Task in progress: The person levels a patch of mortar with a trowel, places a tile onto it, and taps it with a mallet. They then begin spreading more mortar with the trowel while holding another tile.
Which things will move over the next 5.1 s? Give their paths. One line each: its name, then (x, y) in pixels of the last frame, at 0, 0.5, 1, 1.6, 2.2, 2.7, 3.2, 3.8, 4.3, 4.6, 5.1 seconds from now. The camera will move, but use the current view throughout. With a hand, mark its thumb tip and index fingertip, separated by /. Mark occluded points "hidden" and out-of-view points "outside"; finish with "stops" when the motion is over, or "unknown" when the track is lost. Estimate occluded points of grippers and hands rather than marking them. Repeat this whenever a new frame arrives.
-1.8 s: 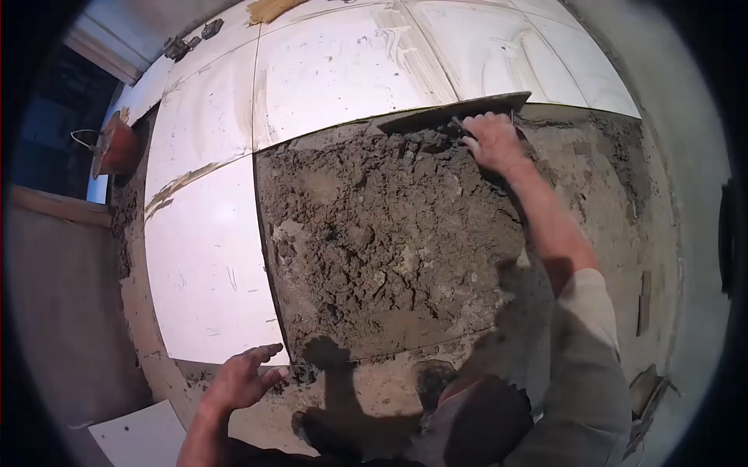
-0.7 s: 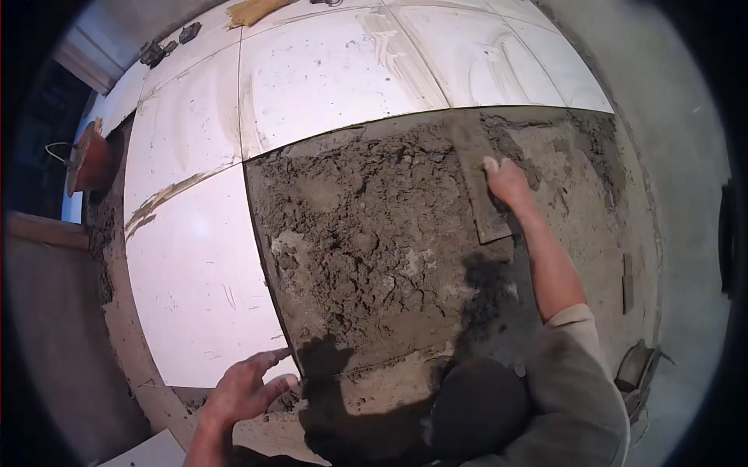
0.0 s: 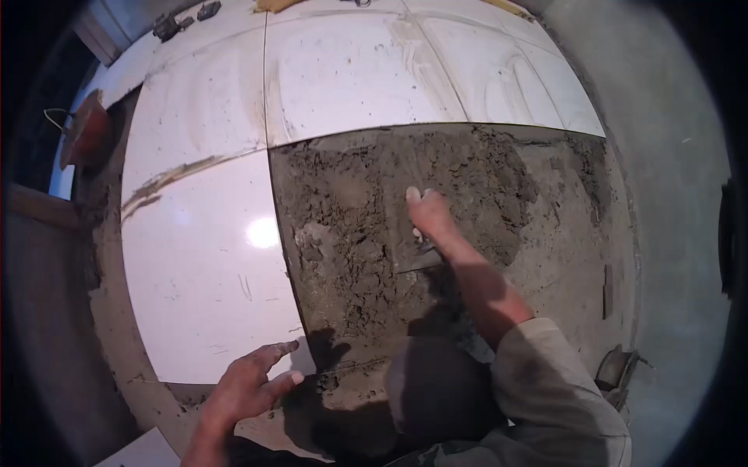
rectangular mortar trowel: (414, 205) (395, 190) (477, 194) (469, 185) (393, 200) (346, 207) (370, 206) (391, 149) (463, 143) (487, 146) (521, 170)
left hand: (301, 378)/(290, 350) (349, 358)/(326, 320) (349, 359)/(325, 330) (351, 385)/(328, 359) (320, 412)/(303, 382) (323, 433)/(311, 404) (361, 421)/(341, 391) (408, 381)/(383, 358) (408, 355)/(378, 336) (424, 356)/(392, 341) (420, 365)/(388, 342)
right hand: (409, 189)/(419, 206) (395, 200)/(414, 199) (473, 183)/(489, 188) (470, 169)/(481, 178) (386, 181)/(404, 194) (339, 193)/(360, 198) (357, 190)/(379, 182) (387, 144)/(397, 137) (470, 138)/(473, 132) (495, 142)/(497, 136) (524, 160)/(530, 160)

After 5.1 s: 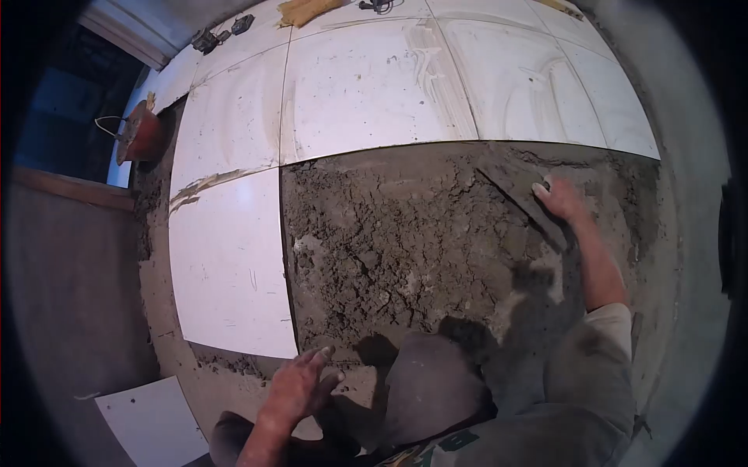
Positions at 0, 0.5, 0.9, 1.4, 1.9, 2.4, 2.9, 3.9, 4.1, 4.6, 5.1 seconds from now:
rectangular mortar trowel: (533, 198) (487, 207) (449, 226) (432, 290) (397, 311) (355, 313) (370, 333) (352, 218) (393, 250) (358, 250) (352, 191)
left hand: (340, 377)/(326, 351) (331, 362)/(323, 331) (318, 378)/(312, 349) (344, 394)/(348, 369) (353, 404)/(359, 377) (342, 429)/(347, 398) (346, 411)/(347, 382) (367, 397)/(369, 373) (358, 400)/(356, 376) (308, 406)/(307, 375) (319, 410)/(319, 379)
right hand: (535, 187)/(547, 186) (490, 187)/(506, 200) (447, 213)/(459, 226) (432, 291)/(451, 296) (401, 310)/(399, 309) (358, 313)/(371, 320) (372, 347)/(382, 335) (355, 218)/(377, 208) (381, 238)/(408, 233) (350, 242)/(374, 231) (359, 206)/(376, 194)

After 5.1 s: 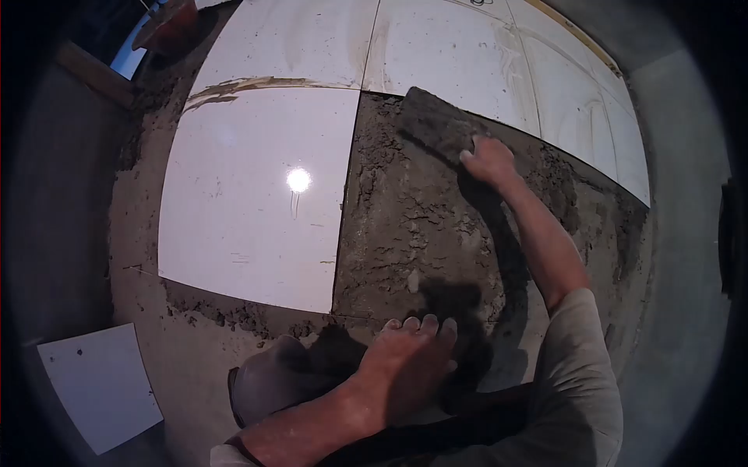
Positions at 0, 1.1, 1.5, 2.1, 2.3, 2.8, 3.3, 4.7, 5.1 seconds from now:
rectangular mortar trowel: (456, 138) (431, 202) (448, 151) (419, 122) (413, 125) (411, 190) (410, 261) (406, 260) (398, 291)
left hand: (448, 364)/(449, 323) (473, 410)/(471, 374) (468, 430)/(472, 392) (463, 419)/(456, 385) (465, 422)/(464, 384) (483, 424)/(478, 384) (477, 448)/(491, 412) (476, 447)/(485, 411) (483, 456)/(493, 424)
right hand: (463, 154)/(475, 149) (437, 214)/(445, 207) (450, 160)/(463, 153) (426, 113)/(439, 108) (422, 120)/(434, 114) (419, 182)/(433, 176) (413, 256)/(426, 245) (411, 257)/(424, 247) (407, 290)/(418, 278)

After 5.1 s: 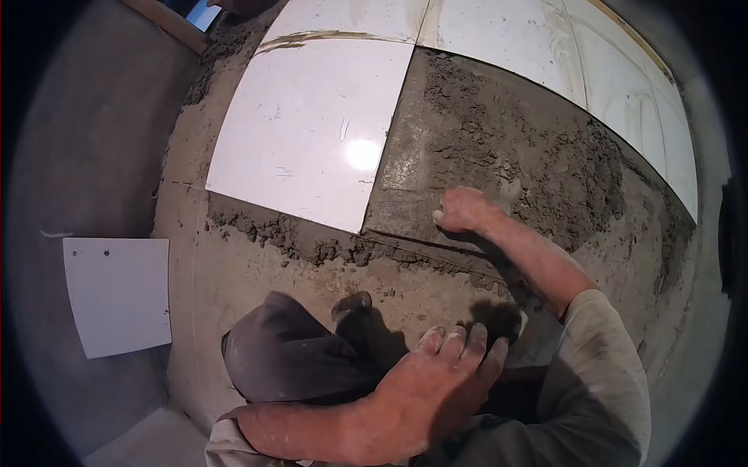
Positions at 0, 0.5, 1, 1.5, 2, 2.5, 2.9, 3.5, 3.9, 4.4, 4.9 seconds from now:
rectangular mortar trowel: (430, 219) (433, 240) (444, 209) (434, 222) (447, 151) (448, 180) (436, 200) (442, 183) (453, 140) (464, 95) (492, 119)
left hand: (484, 399)/(505, 347) (476, 402)/(498, 355) (477, 412)/(498, 362) (475, 392)/(494, 355) (486, 386)/(504, 334) (476, 376)/(493, 331) (474, 379)/(488, 337) (483, 382)/(495, 337) (476, 379)/(491, 330) (464, 352)/(481, 303) (442, 387)/(465, 329)
right hand: (438, 217)/(452, 212) (435, 239)/(447, 234) (449, 213)/(462, 213) (434, 223)/(448, 223) (451, 151)/(466, 154) (454, 182)/(475, 181) (438, 205)/(454, 201) (442, 193)/(458, 184) (455, 144)/(468, 142) (464, 96)/(477, 96) (492, 108)/(507, 113)

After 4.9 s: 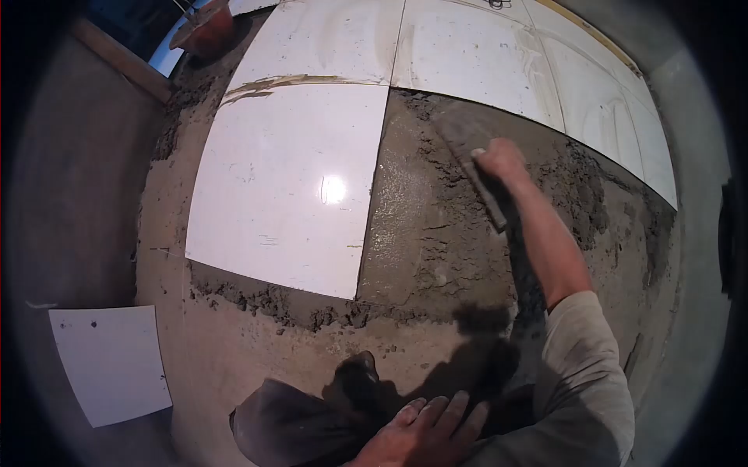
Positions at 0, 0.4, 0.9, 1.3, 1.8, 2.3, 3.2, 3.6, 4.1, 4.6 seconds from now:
rectangular mortar trowel: (477, 163) (438, 168) (400, 149) (381, 231) (407, 351) (435, 246) (395, 229) (423, 223) (480, 212) (490, 174)
left hand: (471, 455)/(485, 407) (463, 446)/(475, 407) (388, 408)/(385, 345) (295, 251)/(293, 217) (353, 152)/(351, 148) (355, 144)/(351, 146) (367, 150)/(357, 150) (414, 143)/(397, 145) (389, 143)/(377, 146) (387, 174)/(372, 165)
right hand: (477, 152)/(491, 154) (430, 141)/(445, 145) (387, 129)/(401, 128) (366, 223)/(383, 218) (376, 368)/(388, 351) (430, 271)/(445, 266) (363, 235)/(377, 242) (393, 228)/(407, 234) (472, 219)/(479, 224) (506, 182)/(511, 175)

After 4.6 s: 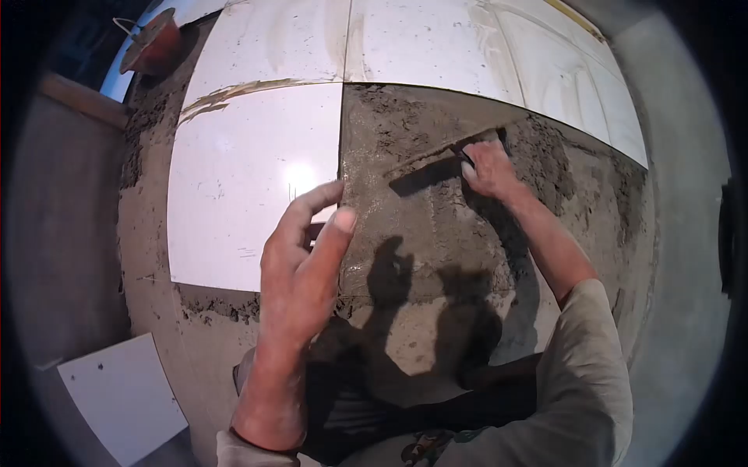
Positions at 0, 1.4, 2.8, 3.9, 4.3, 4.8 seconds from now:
rectangular mortar trowel: (450, 161) (378, 181) (535, 239) (539, 216) (543, 241) (554, 238)
left hand: (348, 210)/(334, 191) (449, 327)/(418, 301) (473, 362)/(459, 326) (485, 347)/(468, 314) (484, 362)/(472, 326) (491, 359)/(481, 324)
right hand: (467, 168)/(471, 159) (386, 191)/(396, 185) (534, 246)/(543, 245) (537, 225)/(544, 228) (540, 254)/(547, 258) (550, 250)/(556, 257)

